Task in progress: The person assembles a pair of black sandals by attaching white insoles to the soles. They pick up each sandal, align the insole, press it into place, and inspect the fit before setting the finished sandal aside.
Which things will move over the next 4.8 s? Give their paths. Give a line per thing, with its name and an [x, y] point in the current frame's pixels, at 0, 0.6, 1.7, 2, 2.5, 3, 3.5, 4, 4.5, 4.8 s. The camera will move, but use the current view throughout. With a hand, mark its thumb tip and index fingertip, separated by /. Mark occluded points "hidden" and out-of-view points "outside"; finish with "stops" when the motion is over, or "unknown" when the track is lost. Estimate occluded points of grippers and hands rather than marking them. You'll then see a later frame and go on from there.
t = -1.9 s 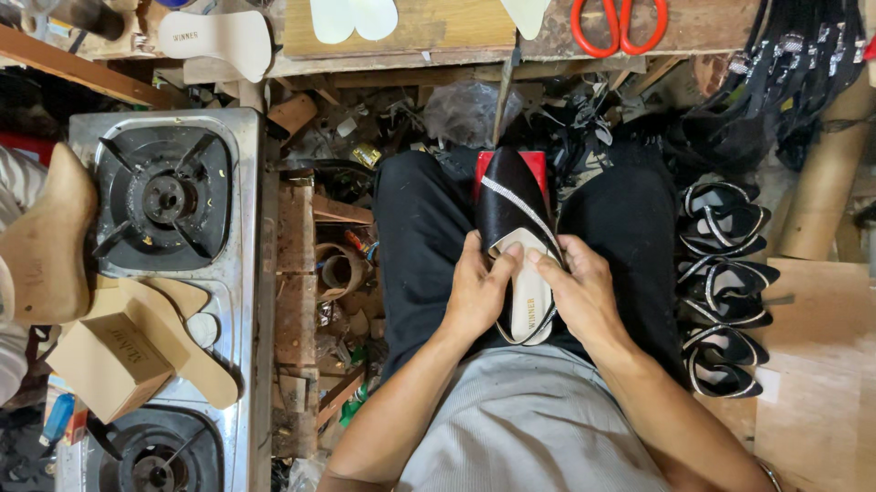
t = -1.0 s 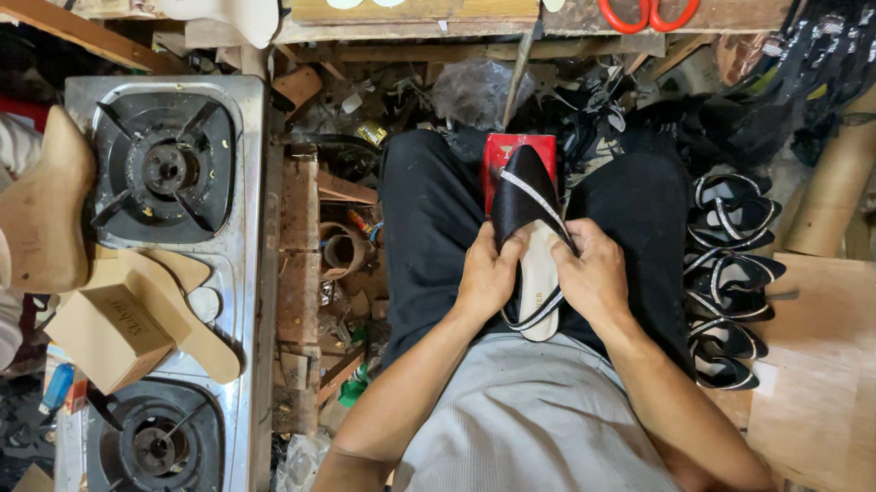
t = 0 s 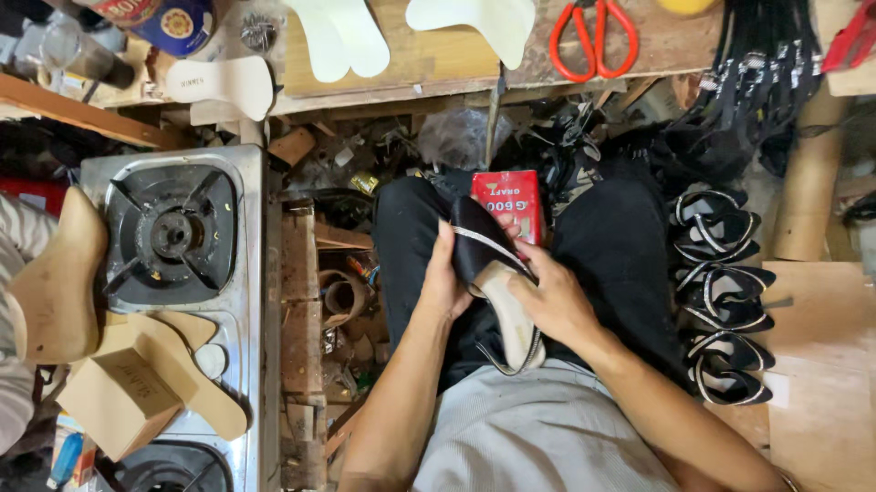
black slingback sandal with rhinestone strap: [497, 277] [492, 274] [496, 270] [496, 277] [466, 272] [501, 284] [498, 278] [483, 275] [471, 273] [458, 270]
left hand: [440, 228]/[480, 205] [439, 225]/[483, 213] [444, 223]/[496, 217] [441, 230]/[497, 226] [391, 223]/[457, 206] [419, 238]/[477, 205] [407, 234]/[464, 200] [389, 233]/[444, 199] [374, 235]/[430, 200] [352, 243]/[409, 199]
right hand: [516, 277]/[522, 245] [487, 324]/[486, 291] [503, 306]/[507, 274] [507, 319]/[512, 282] [546, 319]/[530, 290] [533, 296]/[525, 314] [539, 290]/[532, 295] [538, 295]/[530, 290] [538, 296]/[530, 299] [534, 299]/[515, 296]

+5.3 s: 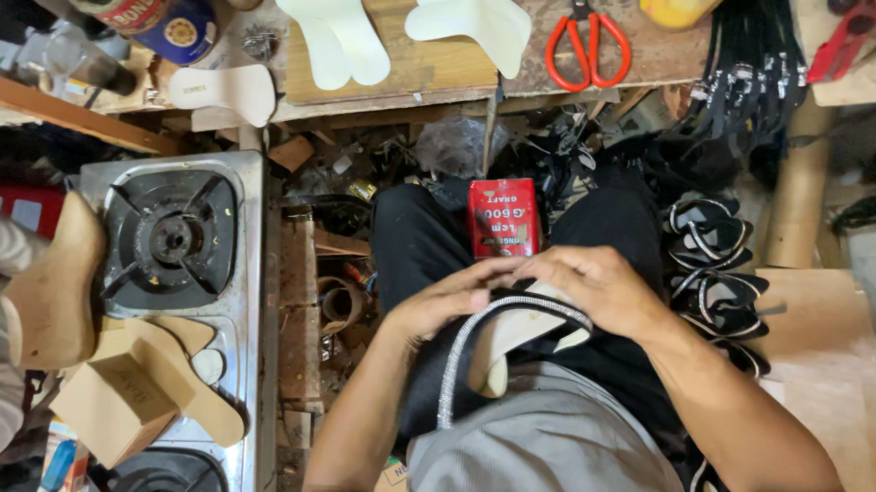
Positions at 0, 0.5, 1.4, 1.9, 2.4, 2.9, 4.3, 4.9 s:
black slingback sandal with rhinestone strap: [489, 348] [492, 346] [526, 300] [530, 298] [499, 276] [523, 294] [557, 278] [554, 275]
left hand: [482, 297]/[523, 262] [513, 289]/[529, 250] [492, 237]/[500, 216] [506, 232]/[518, 214] [424, 206]/[434, 208] [454, 289]/[463, 273] [528, 311]/[530, 308] [538, 290]/[537, 300]
right hand: [542, 268]/[527, 276] [534, 274]/[524, 267] [531, 267]/[534, 251] [538, 244]/[540, 259] [558, 280]/[537, 259] [590, 264]/[586, 245] [576, 219]/[561, 207] [577, 214]/[551, 216]

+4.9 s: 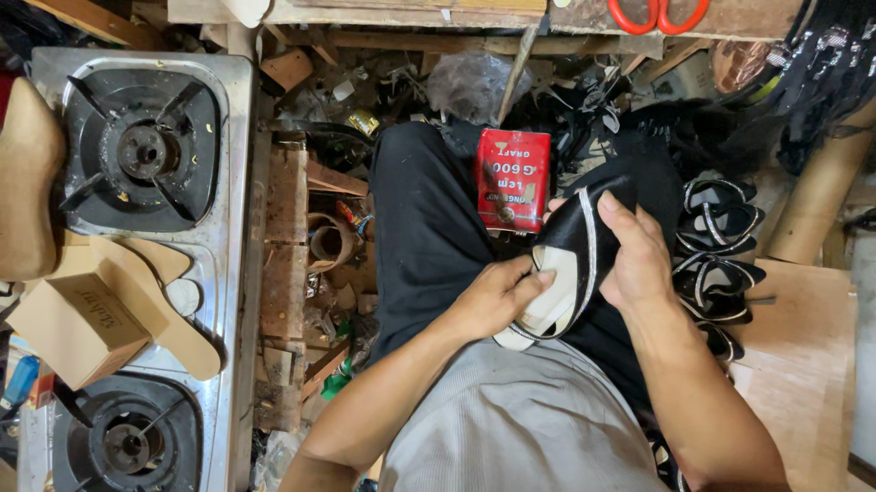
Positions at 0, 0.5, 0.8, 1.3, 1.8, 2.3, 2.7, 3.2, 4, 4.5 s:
black slingback sandal with rhinestone strap: [569, 262] [564, 272] [563, 276] [548, 255] [546, 266] [534, 261] [495, 247] [513, 259] [505, 233] [493, 207]
left hand: [548, 276]/[544, 284] [554, 259]/[542, 277] [559, 255]/[552, 269] [531, 241]/[519, 229] [532, 258]/[508, 242] [514, 228]/[527, 199] [456, 177]/[504, 184] [483, 196]/[514, 192] [456, 172]/[501, 166] [425, 136]/[497, 118]
right hand: [610, 197]/[578, 195] [605, 198]/[561, 207] [606, 199]/[569, 205] [562, 266]/[579, 211] [555, 253]/[587, 215] [548, 259]/[551, 208] [547, 269]/[543, 229] [490, 303]/[500, 262] [521, 288]/[522, 245] [538, 272]/[524, 239]

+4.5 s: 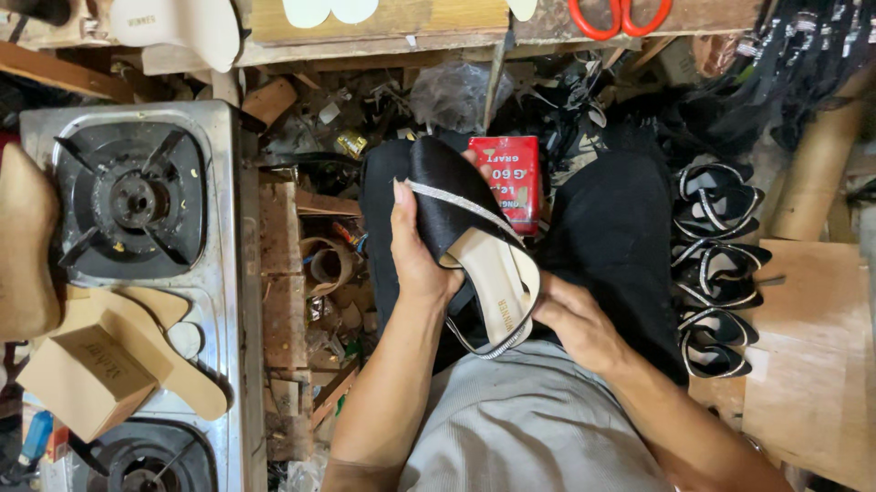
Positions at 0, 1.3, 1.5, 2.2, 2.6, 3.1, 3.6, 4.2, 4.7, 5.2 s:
black slingback sandal with rhinestone strap: [474, 243] [453, 232] [444, 233] [415, 238] [420, 241] [439, 241] [573, 147] [568, 195] [552, 198] [548, 193]
left hand: [394, 184]/[467, 156] [349, 193]/[413, 144] [341, 199]/[391, 148] [311, 200]/[370, 154] [315, 207]/[377, 158] [332, 207]/[404, 156] [507, 279]/[509, 229] [554, 300]/[554, 280] [535, 295]/[543, 279] [488, 275]/[517, 234]
right hand: [526, 303]/[511, 268] [496, 307]/[503, 260] [493, 311]/[499, 263] [505, 310]/[495, 267] [521, 291]/[503, 267] [507, 290]/[492, 282] [573, 261]/[552, 239] [585, 289]/[575, 264] [576, 303]/[570, 268] [578, 286]/[563, 264]

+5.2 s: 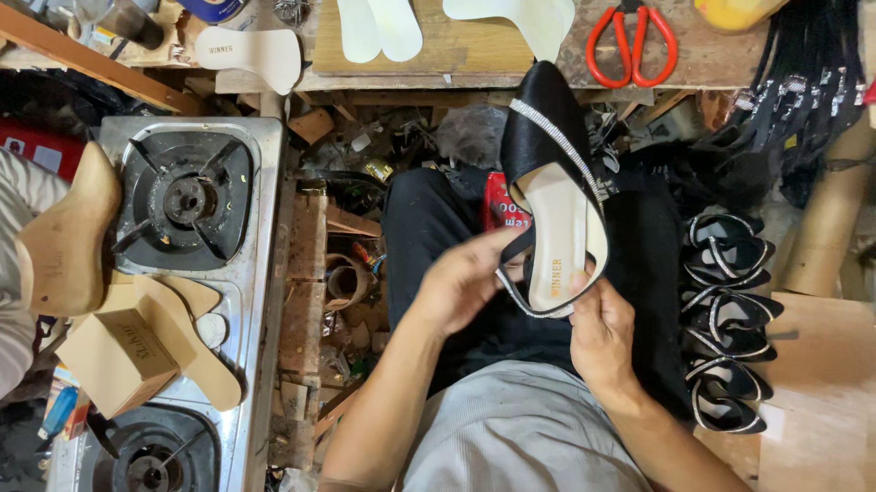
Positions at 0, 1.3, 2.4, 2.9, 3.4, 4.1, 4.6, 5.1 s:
black slingback sandal with rhinestone strap: [553, 189] [459, 266] [509, 278] [496, 266] [453, 232] [451, 225] [453, 220] [511, 189]
left hand: [494, 253]/[523, 225] [378, 217]/[481, 202] [446, 229]/[520, 215] [416, 221]/[490, 197] [360, 191]/[444, 161] [367, 181]/[442, 154] [366, 178]/[443, 147] [469, 229]/[505, 200]
right hand: [577, 277]/[564, 260] [530, 325]/[502, 304] [532, 295]/[528, 293] [542, 285]/[519, 273] [498, 330]/[498, 275] [529, 286]/[507, 285] [529, 284]/[503, 265] [552, 271]/[537, 251]

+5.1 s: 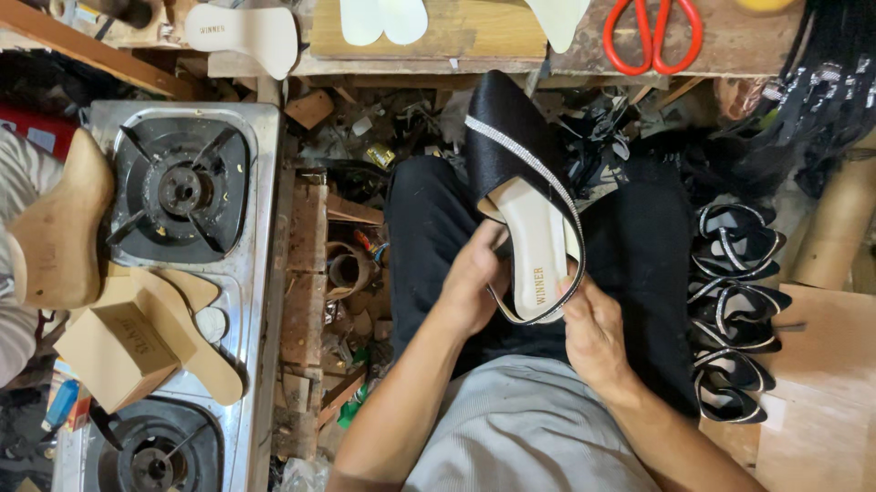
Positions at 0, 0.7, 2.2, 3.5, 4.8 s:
black slingback sandal with rhinestone strap: [524, 198] [514, 217] [503, 274] [508, 288] [531, 313]
left hand: [480, 246]/[518, 210] [492, 221]/[512, 212] [456, 212]/[514, 210] [460, 227]/[515, 225] [488, 272]/[524, 236]
right hand: [566, 286]/[550, 262] [555, 293]/[542, 270] [491, 336]/[509, 267] [470, 359]/[490, 288] [551, 301]/[540, 277]

